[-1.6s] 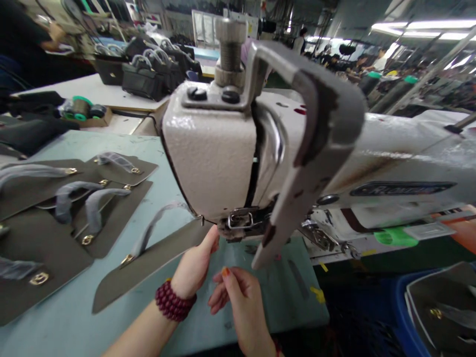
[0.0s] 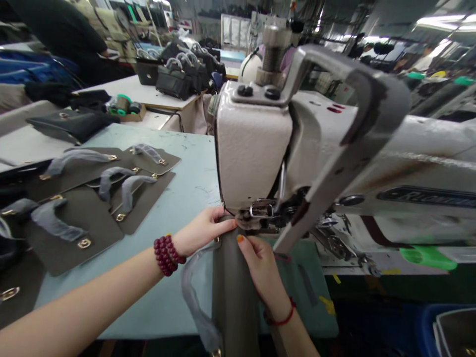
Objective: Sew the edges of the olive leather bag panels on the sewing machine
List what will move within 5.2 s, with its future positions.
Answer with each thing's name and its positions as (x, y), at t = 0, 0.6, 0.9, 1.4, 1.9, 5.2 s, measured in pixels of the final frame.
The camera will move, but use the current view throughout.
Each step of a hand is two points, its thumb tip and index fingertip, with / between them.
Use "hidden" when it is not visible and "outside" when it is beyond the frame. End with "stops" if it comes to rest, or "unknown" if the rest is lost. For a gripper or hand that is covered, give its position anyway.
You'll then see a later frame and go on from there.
olive leather panel with wrapped handle: (234, 293) (229, 280) (233, 281) (228, 279) (185, 284) (177, 268)
left hand: (239, 222)/(242, 224) (206, 226)/(210, 211) (228, 237)/(231, 219) (231, 216)/(239, 213) (193, 241)/(186, 221) unknown
right hand: (239, 237)/(245, 256) (240, 265)/(254, 288) (276, 313)/(265, 305) unknown

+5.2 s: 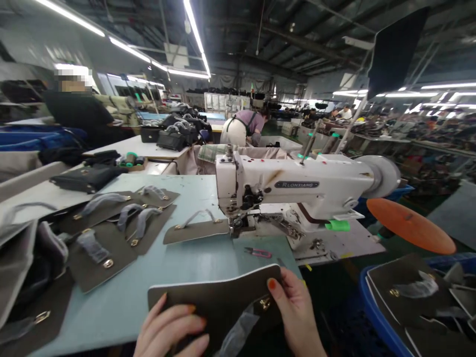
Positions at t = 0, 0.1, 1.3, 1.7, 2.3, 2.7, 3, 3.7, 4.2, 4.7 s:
olive leather panel with wrapped handle: (219, 312) (228, 312) (205, 315) (192, 259) (209, 217) (210, 213) (210, 214) (209, 212) (208, 210) (203, 209)
right hand: (269, 279)/(263, 283) (277, 281)/(270, 280) (266, 304)/(261, 313) (245, 262)/(243, 269) (227, 230)/(224, 246) (229, 227)/(223, 243) (229, 227)/(223, 241) (228, 225)/(218, 240) (225, 223)/(213, 239) (223, 226)/(214, 242)

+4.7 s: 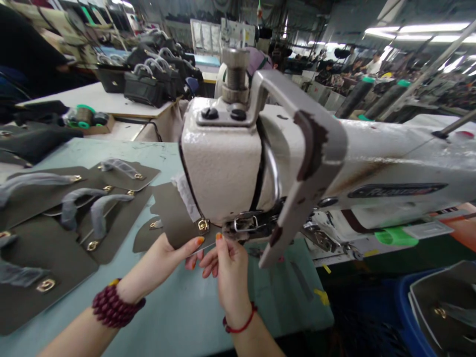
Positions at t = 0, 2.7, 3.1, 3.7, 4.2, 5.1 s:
olive leather panel with wrapped handle: (182, 216) (188, 265) (197, 257) (190, 275) (171, 269) (190, 272)
left hand: (202, 242)/(196, 259) (123, 193)/(115, 179) (196, 279)/(194, 250) (208, 258)/(217, 233) (213, 259)/(227, 238) (198, 252)/(213, 230)
right hand: (219, 235)/(206, 260) (275, 265)/(272, 257) (240, 255)/(229, 262) (222, 262)/(214, 256) (229, 269)/(215, 261) (238, 251)/(224, 248)

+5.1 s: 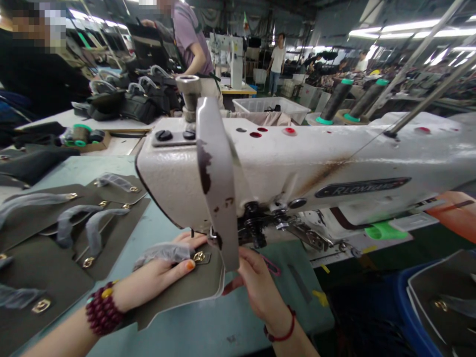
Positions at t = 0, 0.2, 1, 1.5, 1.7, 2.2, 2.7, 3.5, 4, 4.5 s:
olive leather panel with wrapped handle: (178, 281) (180, 281) (166, 272) (162, 273) (161, 271) (166, 270) (173, 272) (166, 269) (168, 268) (163, 270)
left hand: (191, 261)/(206, 237) (190, 260)/(203, 239) (204, 273)/(218, 246) (202, 270)/(218, 243) (203, 269)/(217, 243) (201, 265)/(211, 243) (200, 263)/(203, 242) (203, 261)/(205, 243) (200, 262)/(203, 240) (204, 260)/(208, 240)
right hand: (229, 256)/(215, 254) (223, 263)/(212, 255) (216, 261)/(212, 270) (219, 257)/(210, 262) (218, 256)/(210, 256) (219, 254)/(210, 261) (219, 266)/(210, 266) (228, 266)/(211, 279) (222, 272)/(212, 281) (222, 269)/(214, 283)

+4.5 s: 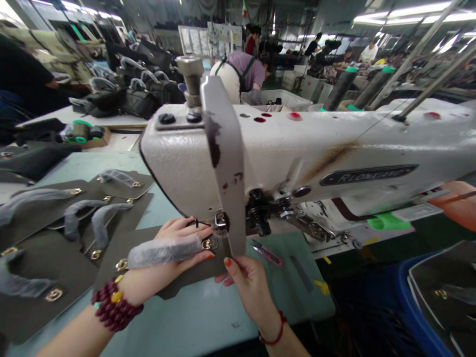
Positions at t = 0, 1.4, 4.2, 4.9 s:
olive leather panel with wrapped handle: (170, 260) (185, 233) (180, 277) (224, 294)
left hand: (209, 251)/(211, 232) (201, 247)/(200, 247) unknown
right hand: (227, 259)/(219, 272) (225, 232)/(221, 258) (211, 236)/(204, 254) (226, 255)/(239, 274)

